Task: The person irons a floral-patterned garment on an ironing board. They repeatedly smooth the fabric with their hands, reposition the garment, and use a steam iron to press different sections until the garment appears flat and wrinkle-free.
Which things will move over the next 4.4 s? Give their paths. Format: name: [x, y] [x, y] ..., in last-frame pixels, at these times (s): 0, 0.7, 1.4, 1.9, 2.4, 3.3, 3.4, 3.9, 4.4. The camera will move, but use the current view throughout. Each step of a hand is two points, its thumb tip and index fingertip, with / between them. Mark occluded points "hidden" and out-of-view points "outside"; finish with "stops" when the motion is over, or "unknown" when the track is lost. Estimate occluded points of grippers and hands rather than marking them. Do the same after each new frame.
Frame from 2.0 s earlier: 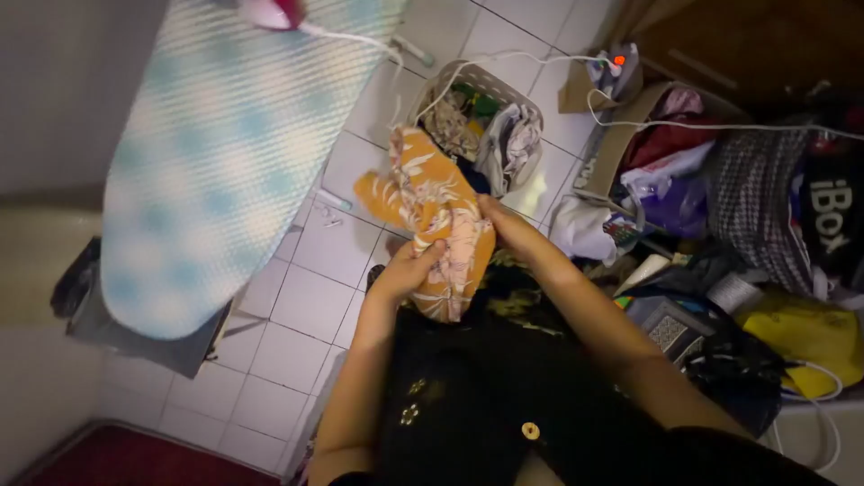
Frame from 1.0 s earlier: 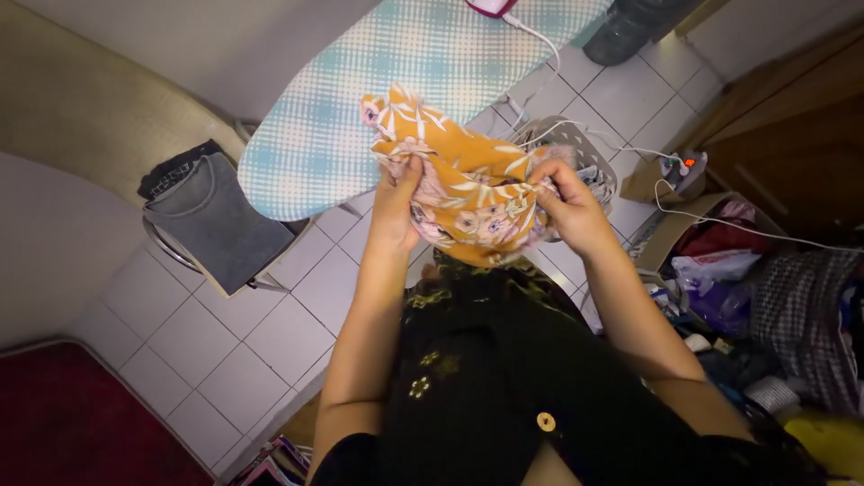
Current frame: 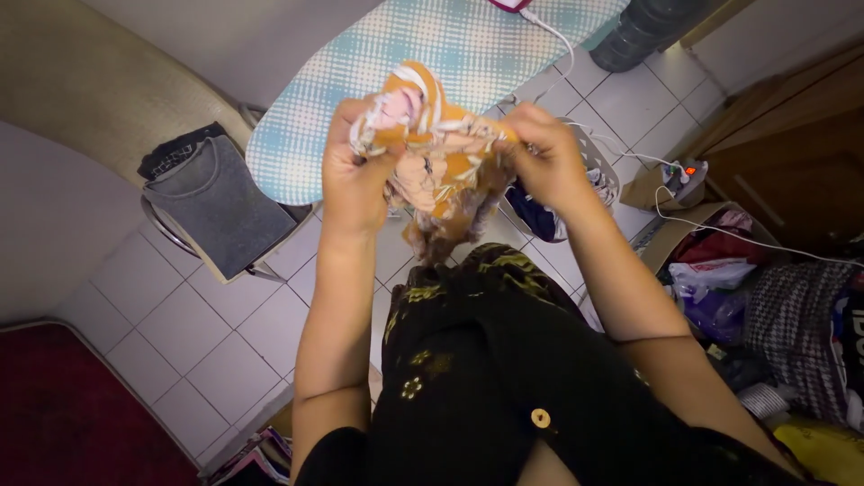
orange floral garment: [439, 159] [486, 144] [500, 160] [511, 94] [496, 96] [375, 95] [367, 92] [370, 106] [367, 118]
white and pink iron: [510, 4] [510, 4] [510, 4] [510, 4] [510, 4] [510, 4] [510, 4] outside outside
left hand: [404, 138]/[385, 112] [381, 135]/[381, 107] [463, 177]/[458, 147] unknown
right hand: [498, 144]/[490, 134] [579, 82]/[574, 73] [531, 118]/[517, 99] outside [494, 107]/[499, 54] [512, 46]/[533, 30] [509, 32]/[534, 7] outside [473, 100]/[487, 92]

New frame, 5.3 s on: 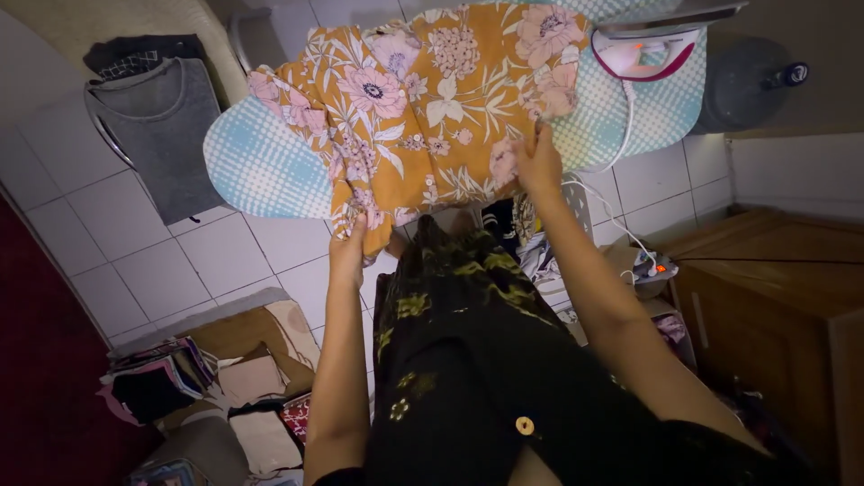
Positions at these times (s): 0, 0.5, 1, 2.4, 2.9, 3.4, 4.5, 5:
orange floral garment: [425, 115] [438, 118] [429, 125] [393, 115] [380, 123] [371, 119] stops
white and pink iron: [648, 45] [648, 45] [648, 45] [648, 45] [594, 34] [492, 143] [481, 79] [478, 60]
left hand: [360, 219]/[364, 217] [382, 200]/[346, 189] [465, 66]/[441, 34] [473, 41]/[476, 30] [495, 40]/[474, 59] [511, 36]/[509, 28] [431, 26]/[426, 28] [431, 22]/[424, 27]
right hand: [522, 142]/[543, 126] [581, 127]/[607, 123] [574, 137]/[590, 130] [546, 127]/[562, 128] [583, 73]/[604, 68] [488, 165]/[506, 172] [481, 102]/[492, 109] [478, 76]/[494, 71]

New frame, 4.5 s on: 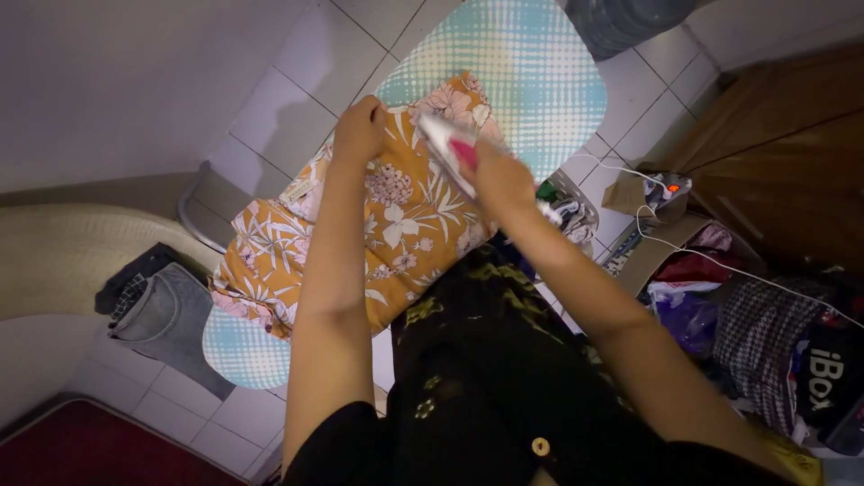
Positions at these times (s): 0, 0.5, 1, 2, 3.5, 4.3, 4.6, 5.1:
orange floral garment: [367, 216] [369, 213] [372, 209] [387, 201] [372, 220] [379, 239] [377, 229] [386, 223]
white and pink iron: [456, 151] [444, 134] [440, 145] [437, 148] [359, 133] [363, 170] [400, 282] [490, 249]
left hand: [383, 107]/[379, 109] [382, 103]/[377, 108] [367, 104]/[364, 107] [368, 118]/[358, 111] [379, 202]/[367, 201] [393, 273]/[371, 269] [393, 287]/[372, 279] [353, 324]/[317, 334]
right hand: [463, 157]/[475, 153] [448, 134]/[459, 119] [442, 145]/[456, 131] [441, 153]/[456, 135] [372, 130]/[390, 112] [371, 152]/[384, 127] [415, 254]/[429, 231] [503, 223]/[519, 200]

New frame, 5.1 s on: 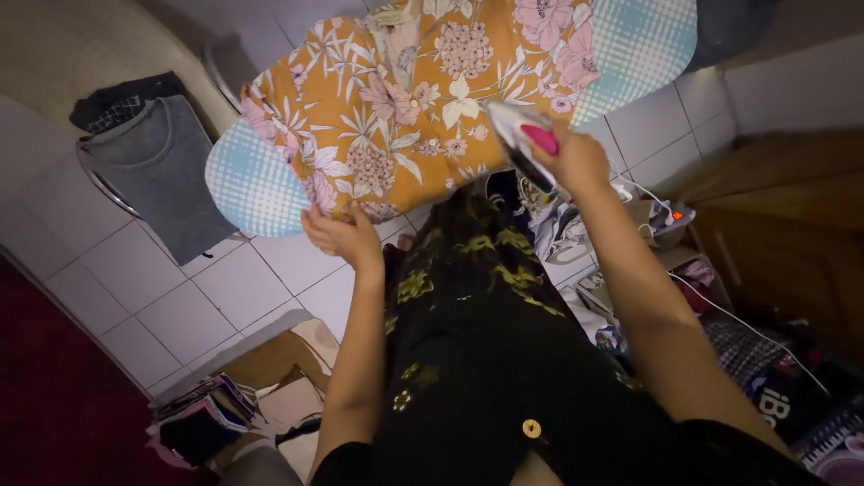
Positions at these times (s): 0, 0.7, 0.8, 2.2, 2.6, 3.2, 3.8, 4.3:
orange floral garment: [421, 108] [432, 107] [430, 105] [441, 98] [449, 97] [463, 110] [476, 127] [481, 125]
white and pink iron: [529, 140] [418, 156] [439, 138] [440, 121] [462, 116] [441, 76] [411, 84] [387, 105]
left hand: [357, 204]/[317, 201] [330, 213]/[312, 210] [329, 206]/[309, 198] [362, 51]/[374, 42] [372, 49]/[364, 56] [354, 95]/[339, 87] [334, 121]/[329, 127] [322, 166]/[313, 167]
right hand: [535, 141]/[555, 124] [422, 161]/[444, 147] [437, 147]/[459, 135] [447, 135]/[469, 123] [464, 130]/[487, 121] [444, 88]/[468, 80] [413, 93]/[436, 85] [388, 113]/[406, 101]

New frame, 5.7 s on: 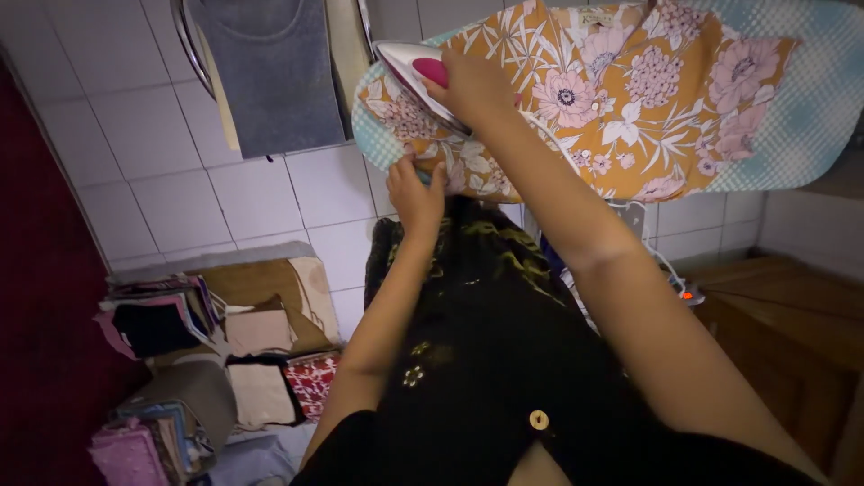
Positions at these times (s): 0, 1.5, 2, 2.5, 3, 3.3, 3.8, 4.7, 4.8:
orange floral garment: [587, 101] [591, 97] [568, 92] [558, 89] [547, 93] [544, 92] [543, 92] [545, 81] [551, 79]
white and pink iron: [425, 78] [527, 154] [659, 145] [632, 143] [630, 121] [610, 143] [597, 135] [829, 59] [856, 54]
left hand: [437, 167]/[414, 157] [400, 123]/[390, 126] [441, 158]/[426, 165] [408, 150]/[402, 141] [408, 153]/[402, 144] [402, 152]/[397, 143] [404, 150]/[398, 142] [423, 135]/[428, 138] [423, 124]/[426, 128]
right hand: [426, 88]/[447, 72] [507, 159]/[526, 144] [627, 156]/[646, 153] [598, 156]/[620, 151] [597, 124]/[617, 121] [584, 146]/[603, 140] [571, 150]/[590, 142] [788, 93]/[795, 91] [774, 106]/[795, 114]

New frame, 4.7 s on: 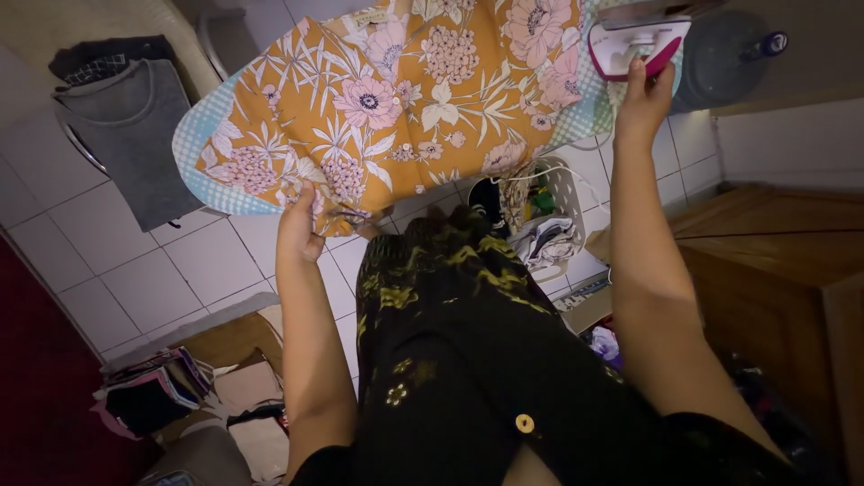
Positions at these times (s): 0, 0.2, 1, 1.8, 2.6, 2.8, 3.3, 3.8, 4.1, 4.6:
orange floral garment: [398, 111] [401, 108] [417, 65] [431, 80] [416, 84] [415, 83] [406, 84] [429, 86] [442, 90] [444, 105]
white and pink iron: [639, 40] [659, 32] [659, 32] [659, 32] [516, 9] outside [515, 72] [318, 48] [317, 165] [436, 142]
left hand: [306, 184]/[317, 184] [300, 175]/[310, 175] [245, 30]/[234, 28] [302, 154]/[298, 156] [291, 153]/[287, 144] [292, 152]/[288, 140] [289, 139]/[285, 145] [289, 175]/[279, 172] [245, 179]/[250, 170] [327, 169]/[298, 154]
right hand: [639, 65]/[648, 61] [633, 79]/[656, 81] unknown

